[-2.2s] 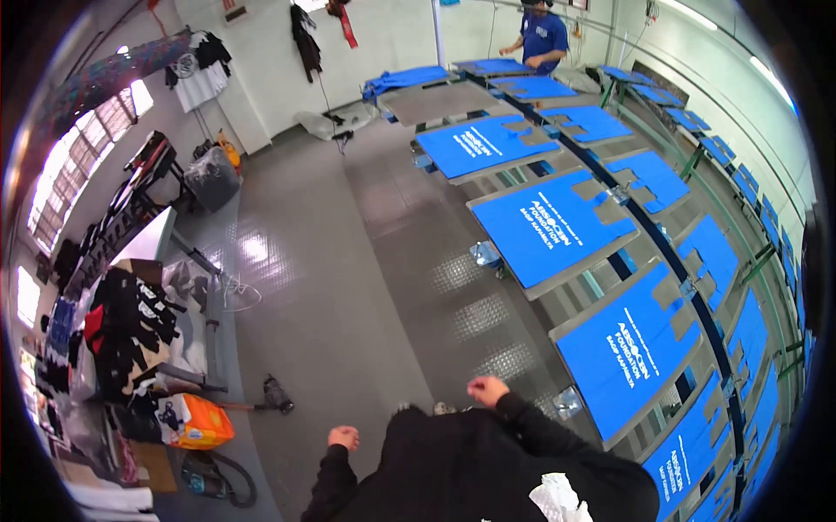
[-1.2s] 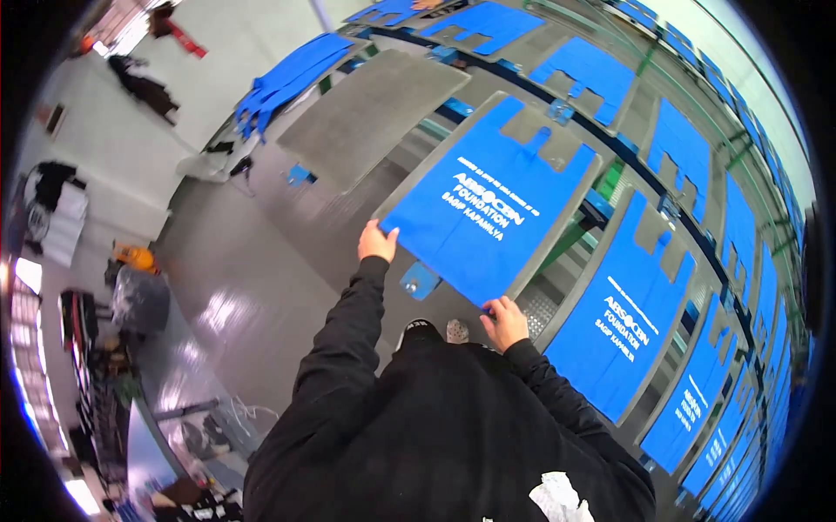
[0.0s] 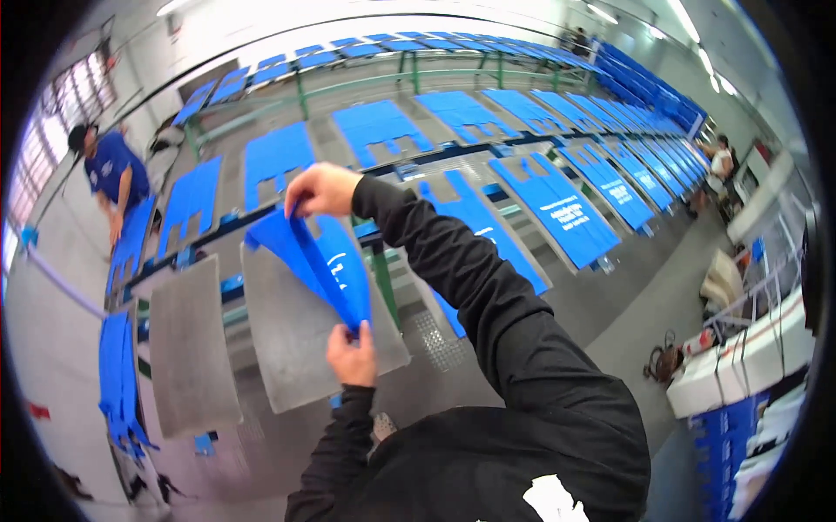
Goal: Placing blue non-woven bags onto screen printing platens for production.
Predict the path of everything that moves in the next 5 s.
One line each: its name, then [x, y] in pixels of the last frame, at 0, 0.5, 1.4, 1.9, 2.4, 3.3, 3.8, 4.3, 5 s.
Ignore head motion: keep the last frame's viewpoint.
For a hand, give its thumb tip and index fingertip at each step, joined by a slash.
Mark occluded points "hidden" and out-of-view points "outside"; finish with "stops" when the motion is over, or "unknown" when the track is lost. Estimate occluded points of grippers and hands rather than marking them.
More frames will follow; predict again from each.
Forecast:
blue printed non-woven bag: [317, 261] [526, 179] [696, 271] [723, 272] [737, 260] [754, 253] [766, 251] [763, 270] [759, 267]
left hand: [363, 324]/[355, 332] [512, 139]/[499, 118] [697, 216]/[693, 212] [720, 234]/[718, 234] [735, 237]/[733, 236] [755, 240]/[753, 239] [767, 239]/[766, 239] [770, 269]/[769, 269] [762, 259]/[762, 260]
right hand: [306, 212]/[294, 213] [667, 178]/[665, 178] [731, 282]/[732, 283] [744, 289]/[744, 291] [751, 281]/[752, 283] [762, 272]/[762, 274] [772, 264]/[772, 265] [769, 290]/[770, 292] [762, 291]/[761, 294]

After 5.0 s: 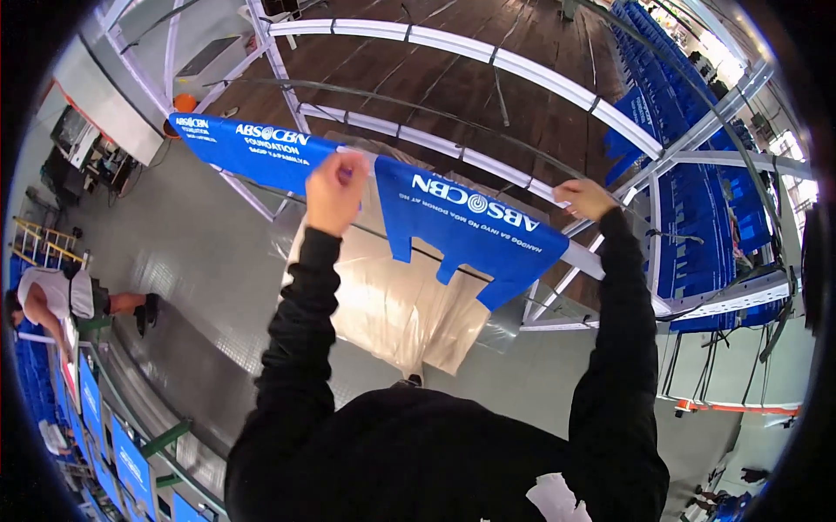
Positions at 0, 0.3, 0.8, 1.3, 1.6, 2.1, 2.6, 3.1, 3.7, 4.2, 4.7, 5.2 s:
blue printed non-woven bag: [470, 222] [459, 211] [437, 199] [466, 247] stops
left hand: [377, 159]/[372, 152] [385, 180]/[380, 177] [347, 169]/[340, 166] [484, 392]/[484, 385] [521, 390]/[518, 385] [645, 466]/[642, 462] [642, 464]/[643, 461] [685, 499]/[685, 496] outside outside outside outside
right hand: [566, 205]/[565, 206] [568, 251]/[573, 234] [543, 236]/[548, 216] [524, 461]/[525, 453] [557, 494]/[557, 491] outside outside outside outside outside outside outside

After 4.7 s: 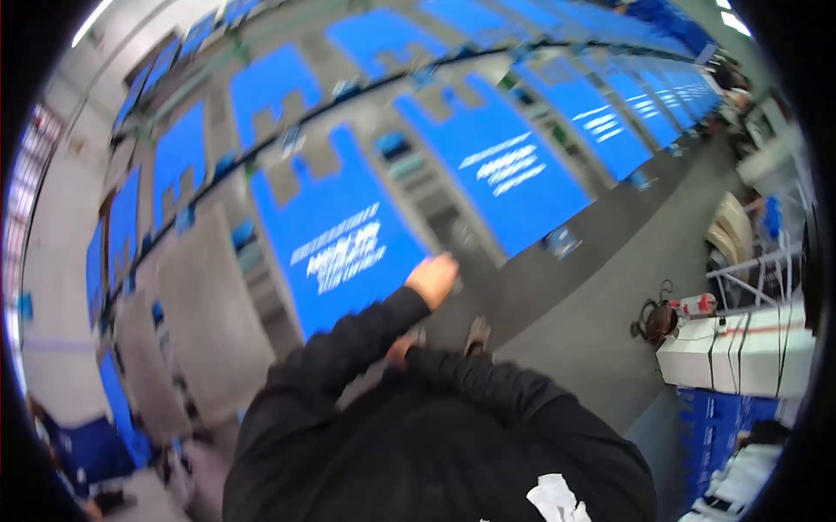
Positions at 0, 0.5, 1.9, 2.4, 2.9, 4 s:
blue printed non-woven bag: [337, 248] [337, 250] [718, 252] [741, 241] [749, 236] [777, 232]
left hand: [444, 284]/[447, 279] [429, 270]/[440, 267] [732, 198]/[730, 198] [752, 203]/[752, 202] [756, 206]/[755, 206] [785, 223]/[785, 224]
right hand: [368, 351]/[372, 344] [362, 348]/[366, 346] [747, 289]/[746, 288] [759, 277]/[760, 276] [766, 266]/[766, 266] [785, 244]/[788, 249]

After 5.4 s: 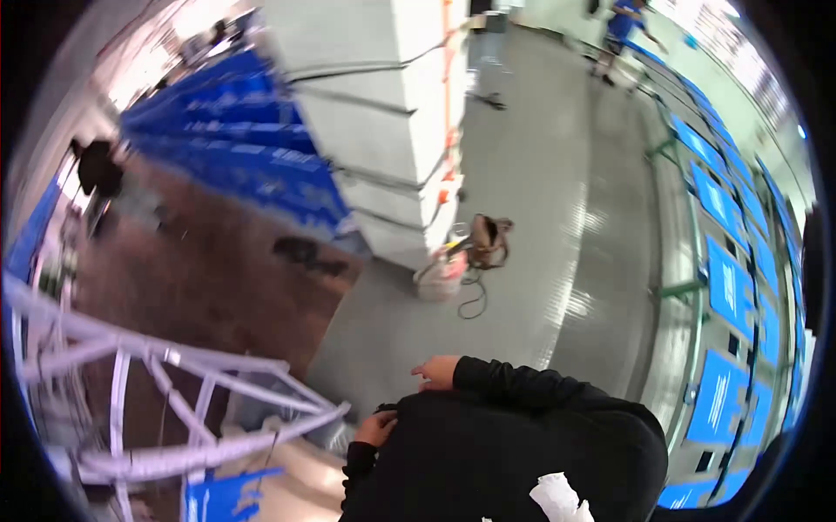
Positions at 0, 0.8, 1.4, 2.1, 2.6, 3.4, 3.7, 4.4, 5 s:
small white tissue wad: hidden hidden [637, 78] [623, 64] [618, 54] [619, 52] [620, 53] [639, 71] [650, 85]
small white tissue wad: hidden hidden [654, 95] [629, 68] [626, 61] [625, 58] [626, 59] [640, 72] [654, 89]
left hand: [395, 420]/[393, 412] [692, 82]/[692, 87] [634, 77]/[636, 78] [620, 63]/[620, 62] [616, 53]/[615, 53] [616, 53]/[625, 52] [618, 54]/[627, 53] [637, 70]/[642, 70] [649, 84]/[652, 86]
right hand: [420, 389]/[412, 372] [703, 99]/[702, 91] [655, 97]/[654, 95] [631, 71]/[632, 68] [627, 62]/[627, 61] [625, 58]/[626, 58] [626, 59]/[627, 59] [640, 72]/[642, 73] [653, 89]/[654, 90]

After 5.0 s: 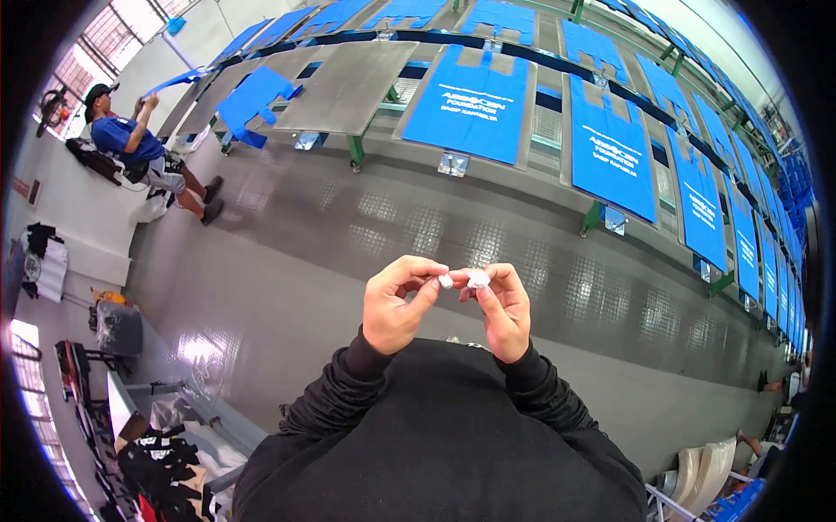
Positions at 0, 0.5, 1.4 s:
small white tissue wad: [445, 281] [445, 242] [379, 117]
small white tissue wad: [477, 278] [516, 243] [466, 153]
left hand: [434, 281]/[442, 267] [446, 244]/[453, 227] [372, 118]/[380, 113]
right hand: [484, 286]/[482, 279] [517, 252]/[514, 243] [469, 159]/[468, 156]

